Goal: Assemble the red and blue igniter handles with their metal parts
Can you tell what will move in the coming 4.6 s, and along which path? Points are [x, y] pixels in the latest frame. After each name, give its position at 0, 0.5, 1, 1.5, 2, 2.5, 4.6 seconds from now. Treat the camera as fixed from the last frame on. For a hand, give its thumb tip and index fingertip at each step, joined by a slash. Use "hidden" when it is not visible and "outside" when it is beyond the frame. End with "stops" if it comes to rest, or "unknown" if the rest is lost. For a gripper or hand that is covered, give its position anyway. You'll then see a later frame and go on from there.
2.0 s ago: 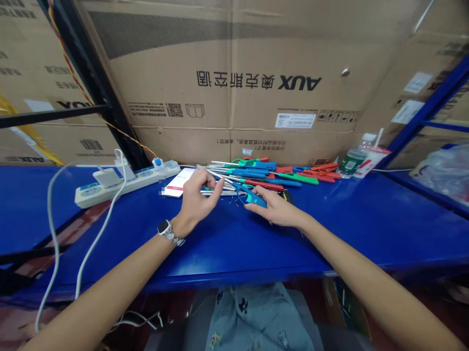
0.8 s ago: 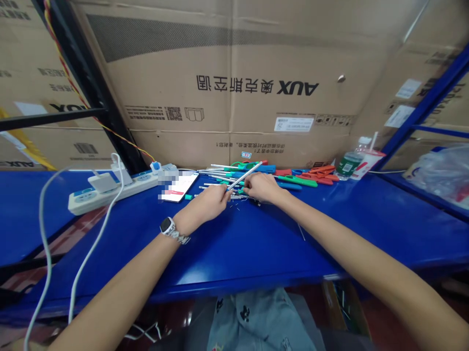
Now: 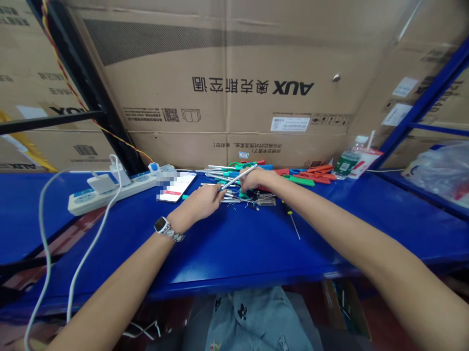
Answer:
blue igniter with metal nozzle: [216, 195] [221, 197] [220, 199] [220, 200] [228, 197] [228, 202] [222, 218]
silver metal tube: [249, 173] [266, 171] [259, 178] [259, 178] [257, 180] [257, 182] [165, 220]
left hand: [225, 192]/[219, 201] [229, 196]/[222, 205] [227, 198]/[222, 206] [228, 198]/[222, 206] [233, 198]/[234, 192] [232, 204]/[236, 177] unknown
right hand: [243, 193]/[244, 188] [266, 165]/[270, 173] [257, 173]/[261, 177] [258, 174]/[261, 178] [235, 190]/[241, 191] [226, 195]/[243, 197] [220, 224]/[218, 210]

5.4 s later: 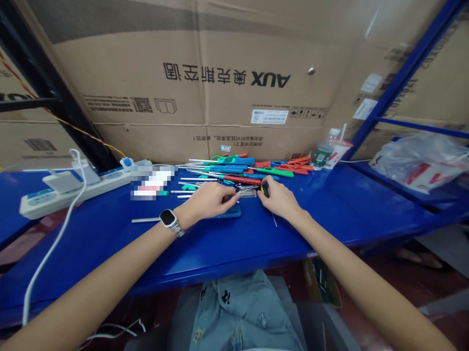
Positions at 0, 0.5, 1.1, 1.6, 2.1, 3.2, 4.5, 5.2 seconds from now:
blue igniter with metal nozzle: [224, 213] [224, 213] [224, 213] [224, 213] [224, 213] [218, 208] stops
black and yellow screwdriver: [267, 193] [269, 191] [215, 164] [215, 173] [236, 163] [239, 168] [223, 173] [225, 172]
silver metal tube: [147, 220] [147, 220] [147, 220] [147, 220] [147, 220] [132, 226] [126, 232] [126, 234]
left hand: [238, 196]/[227, 206] [252, 187]/[244, 195] [222, 190]/[220, 192] [219, 193]/[217, 196] [220, 198]/[218, 197] [227, 215]/[219, 208] [222, 213]/[213, 207] [221, 214]/[212, 208]
right hand: [259, 192]/[260, 185] [263, 187]/[265, 178] [207, 164]/[217, 158] [210, 178]/[217, 174] [231, 158]/[237, 154] [227, 165]/[234, 161] [209, 178]/[219, 178] [210, 181]/[222, 177]

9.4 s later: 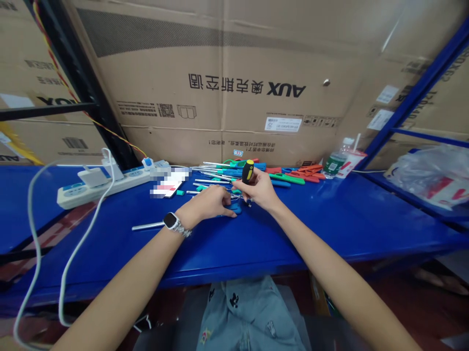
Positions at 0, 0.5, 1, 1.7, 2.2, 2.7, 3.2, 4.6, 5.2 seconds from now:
blue igniter with metal nozzle: [232, 208] [231, 208] [231, 208] [232, 208] [232, 208] [233, 208] [244, 210] [243, 166] [249, 166]
black and yellow screwdriver: [247, 176] [246, 177] [240, 177] [244, 177] [245, 178] [243, 178] [277, 194] [277, 204] [277, 204]
silver metal tube: [149, 225] [149, 225] [148, 227] [150, 222] [151, 225] [149, 227] [164, 222] hidden hidden
left hand: [235, 216]/[226, 211] [235, 216]/[225, 211] [235, 216]/[226, 211] [235, 215]/[226, 212] [236, 215]/[227, 210] [236, 215]/[228, 209] [248, 218]/[241, 210] [231, 168]/[235, 165] [238, 186]/[237, 184]
right hand: [229, 183]/[242, 180] [231, 186]/[240, 183] [231, 186]/[237, 185] [229, 185]/[241, 182] [232, 187]/[242, 184] [233, 187]/[244, 185] [271, 191]/[279, 202] [250, 169]/[250, 166] [255, 188]/[258, 186]

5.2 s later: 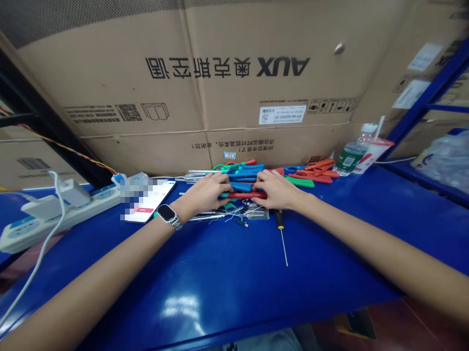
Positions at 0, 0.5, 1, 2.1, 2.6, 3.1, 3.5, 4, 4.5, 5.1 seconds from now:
assembled red igniter: [242, 196] [236, 167] [239, 168] [243, 177] stops
red handle shell half: hidden hidden hidden [309, 174] [312, 169] [263, 211] [223, 243] [224, 254] [215, 255] [212, 253]
red handle shell half: hidden hidden hidden [309, 171] [312, 166] [262, 206] [223, 238] [222, 232] [215, 235] [227, 184]
left hand: [230, 199]/[230, 196] [224, 169]/[228, 166] [222, 170]/[230, 166] [303, 177]/[300, 171] [302, 170]/[302, 168] [251, 214]/[256, 201] [221, 253]/[223, 230] [214, 229]/[219, 226] [202, 227]/[206, 227] [202, 224]/[204, 226]
right hand: [252, 199]/[256, 196] [250, 170]/[246, 167] [260, 167]/[251, 161] [312, 180]/[304, 172] [309, 174]/[306, 171] [260, 219]/[255, 206] [225, 252]/[222, 235] [225, 222]/[226, 226] [227, 261]/[228, 254] [231, 190]/[234, 193]

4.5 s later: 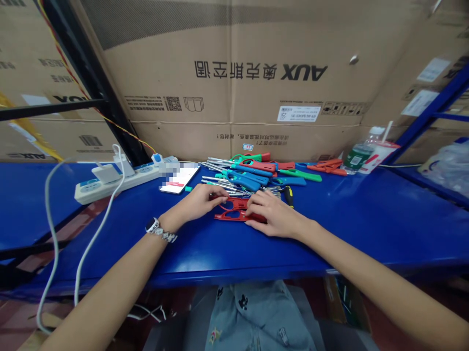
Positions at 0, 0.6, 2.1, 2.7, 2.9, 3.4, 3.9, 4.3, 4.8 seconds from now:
red handle shell half: [238, 217] [241, 207] stops
red handle shell half: [237, 204] [246, 168] [253, 174] stops
small black piezo igniter with wires: hidden hidden [257, 190] [258, 196] [256, 192] [259, 188] [258, 181] [260, 193] [256, 175]
left hand: [227, 197]/[228, 200] [226, 196]/[228, 199] [234, 180]/[217, 194] [233, 179]/[222, 193] [233, 178]/[222, 193] [232, 177]/[223, 192] [232, 173]/[226, 188] [227, 172]/[222, 188] [227, 172]/[221, 189]
right hand: [247, 224]/[247, 221] [250, 174]/[251, 177] [258, 193]/[252, 191] [252, 202]/[251, 195] [251, 197]/[248, 194] [254, 191]/[254, 193] [245, 187]/[244, 189] [257, 197]/[251, 195] [259, 181]/[246, 173]

